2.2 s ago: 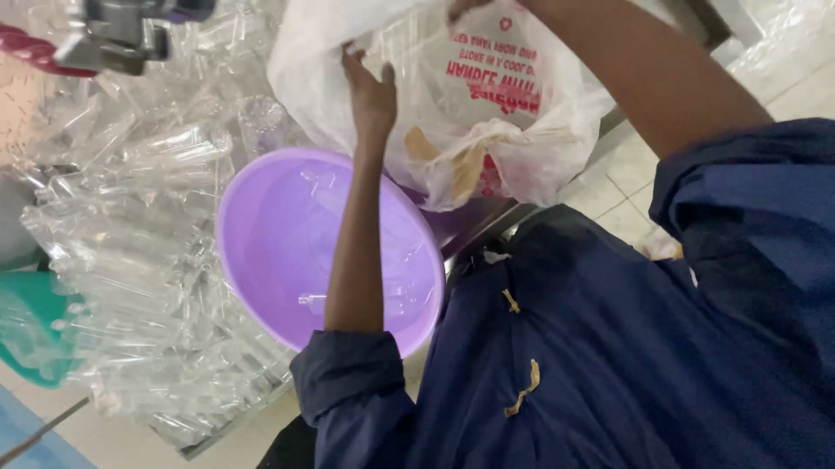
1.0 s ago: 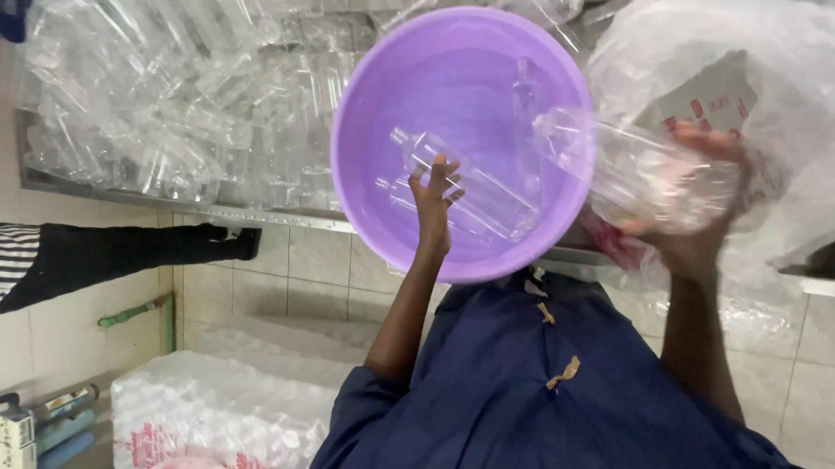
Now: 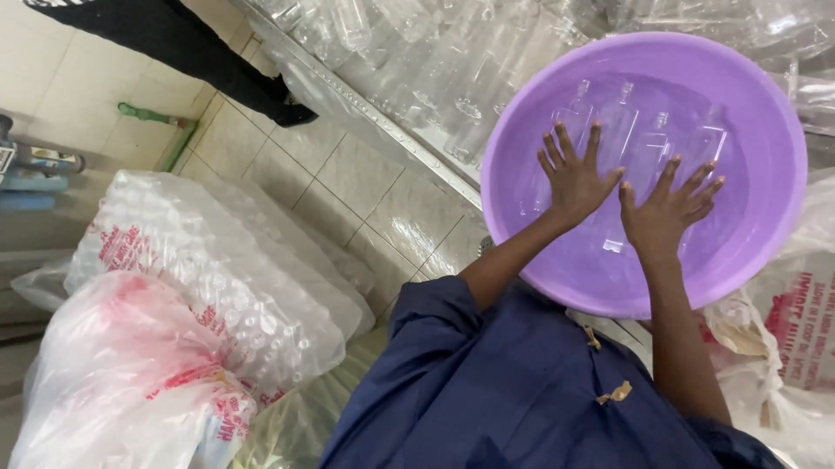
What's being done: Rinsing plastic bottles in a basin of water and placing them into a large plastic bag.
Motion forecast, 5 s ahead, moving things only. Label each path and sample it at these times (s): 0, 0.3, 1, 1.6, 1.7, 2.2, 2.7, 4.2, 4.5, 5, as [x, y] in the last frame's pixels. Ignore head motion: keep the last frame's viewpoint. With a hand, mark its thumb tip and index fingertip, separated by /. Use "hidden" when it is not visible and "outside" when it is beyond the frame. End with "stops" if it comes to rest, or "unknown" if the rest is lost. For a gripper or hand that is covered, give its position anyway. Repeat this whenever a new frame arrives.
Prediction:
clear plastic bottle: [639, 185] [643, 184] [639, 169] [631, 167] [629, 171] [634, 170] [635, 172] [626, 169] [630, 168] [631, 164]
clear plastic bottle: [695, 172] [695, 180] [692, 182] [677, 180] [676, 182] [676, 178] stops
clear plastic bottle: [555, 156] [565, 151] [569, 140] [558, 145] [550, 144] [561, 153] [563, 152] [553, 142] stops
clear plastic bottle: [607, 149] [610, 153] [604, 153] [594, 158] [590, 160] [601, 160] [599, 165] [584, 160] stops
left hand: [625, 170]/[594, 122] [627, 173]/[604, 120] [611, 169]/[604, 124] [608, 174]/[595, 132] [610, 174]/[595, 132] [613, 175]/[597, 136] [612, 174]/[600, 133] [604, 172]/[597, 131] stops
right hand: [622, 183]/[680, 153] [632, 178]/[684, 155] [610, 172]/[666, 152] [609, 175]/[662, 156] [608, 174]/[662, 156] [611, 176]/[665, 160] [614, 179]/[666, 159] [608, 173]/[671, 159] stops

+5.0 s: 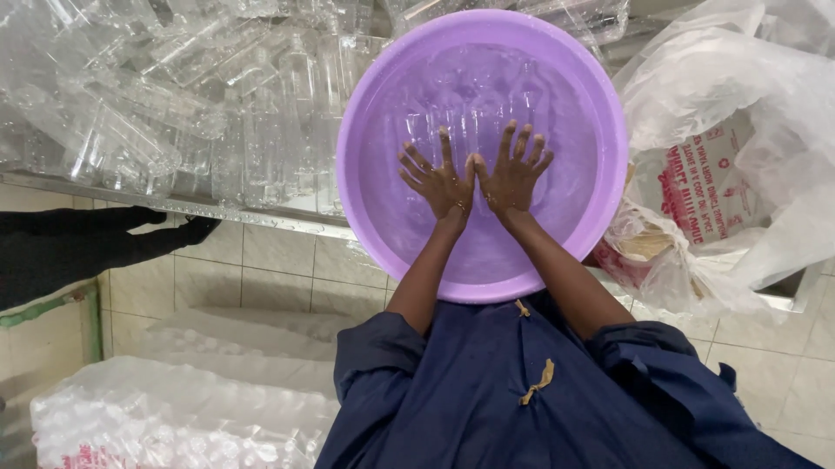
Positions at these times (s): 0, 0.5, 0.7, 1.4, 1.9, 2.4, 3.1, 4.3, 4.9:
clear plastic bottle: [488, 138] [486, 137] [488, 135] [489, 137] [488, 137] [492, 131] [492, 140] [465, 166] [477, 239]
clear plastic bottle: [528, 130] [526, 127] [528, 127] [530, 130] [527, 129] [533, 122] [531, 127] [519, 149] [541, 226]
left hand: [472, 154]/[442, 129] [472, 155]/[441, 129] [472, 156]/[440, 130] [473, 158]/[438, 135] [472, 157]/[437, 134] [474, 156]/[439, 132] [475, 156]/[440, 131] [467, 162]/[452, 162] [486, 231]/[481, 211]
right hand: [475, 155]/[511, 121] [474, 154]/[509, 120] [475, 154]/[509, 121] [477, 157]/[506, 121] [479, 154]/[507, 120] [482, 154]/[509, 120] [482, 154]/[508, 120] [544, 182]/[531, 157] [575, 268]/[561, 238]

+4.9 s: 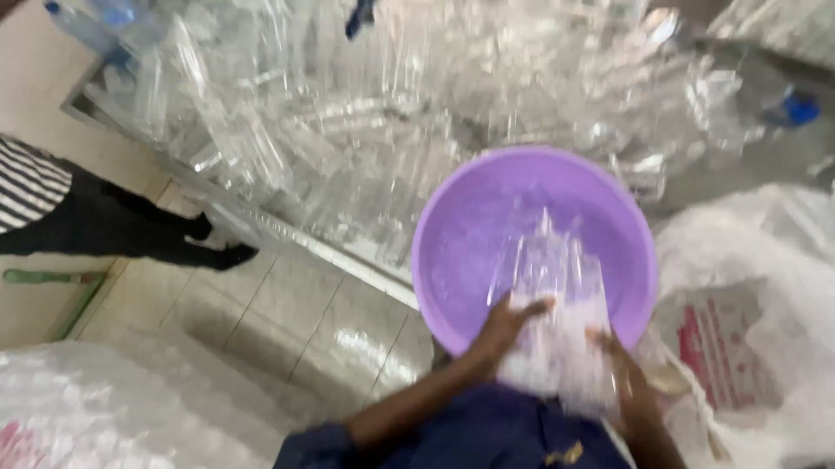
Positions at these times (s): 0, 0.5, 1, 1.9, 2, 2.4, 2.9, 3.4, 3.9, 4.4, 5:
clear plastic bottle: [535, 313] [531, 311] [521, 321] [505, 303] [498, 302] [495, 316] [497, 293] [499, 271] [497, 258] [468, 261] hidden
clear plastic bottle: [586, 326] [586, 326] [577, 337] [559, 325] [548, 323] [542, 329] [549, 301] [552, 280] [563, 276] [511, 282] hidden
left hand: [550, 302]/[539, 295] [545, 302]/[543, 287] [536, 308]/[534, 300] [520, 285]/[507, 288] [510, 295]/[501, 292] [499, 297]/[491, 298] [489, 274]/[498, 287] [489, 240]/[505, 249] [487, 231]/[511, 248] [456, 233]/[475, 255] [452, 249]/[443, 242]
right hand: [612, 370]/[602, 341] [607, 362]/[606, 340] [589, 342]/[565, 313] [564, 352]/[560, 330] [557, 352]/[547, 331] [562, 308]/[530, 311] [567, 292]/[534, 291] [577, 279]/[536, 273] [594, 273]/[536, 265] [538, 284]/[518, 277] [549, 268]/[591, 263]

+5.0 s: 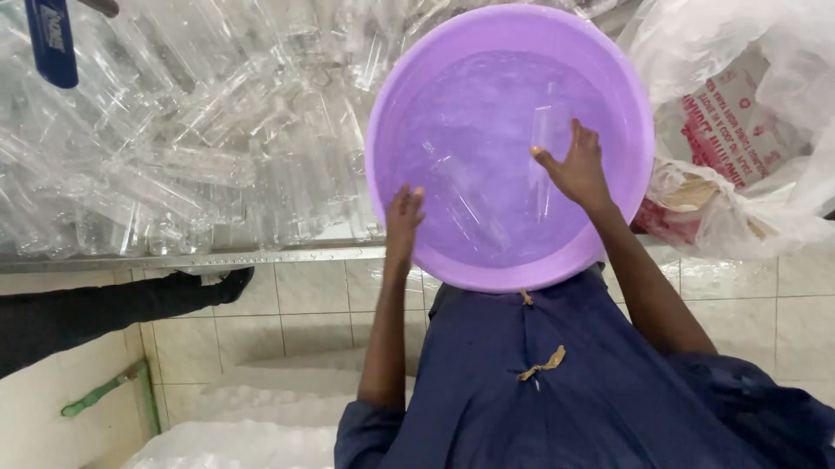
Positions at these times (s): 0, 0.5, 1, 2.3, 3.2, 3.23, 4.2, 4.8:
clear plastic bottle: [466, 205] [484, 192] [517, 214] [515, 252] [488, 227] [488, 224] [460, 231] [452, 229]
clear plastic bottle: [547, 151] [532, 174] [560, 213] [583, 243] [566, 203] [571, 203] [536, 215] [554, 202]
left hand: [417, 191]/[404, 183] [502, 182]/[476, 179] [512, 188]/[496, 182] [518, 224]/[535, 223] [495, 197]/[506, 190] [491, 198]/[500, 184] [421, 196]/[449, 174] [417, 185]/[482, 183]
right hand: [527, 152]/[568, 117] [524, 166]/[541, 149] [565, 197]/[557, 177] [594, 250]/[571, 233] [582, 192]/[572, 202] [587, 190]/[579, 203] [553, 174]/[514, 231] [565, 162]/[499, 198]

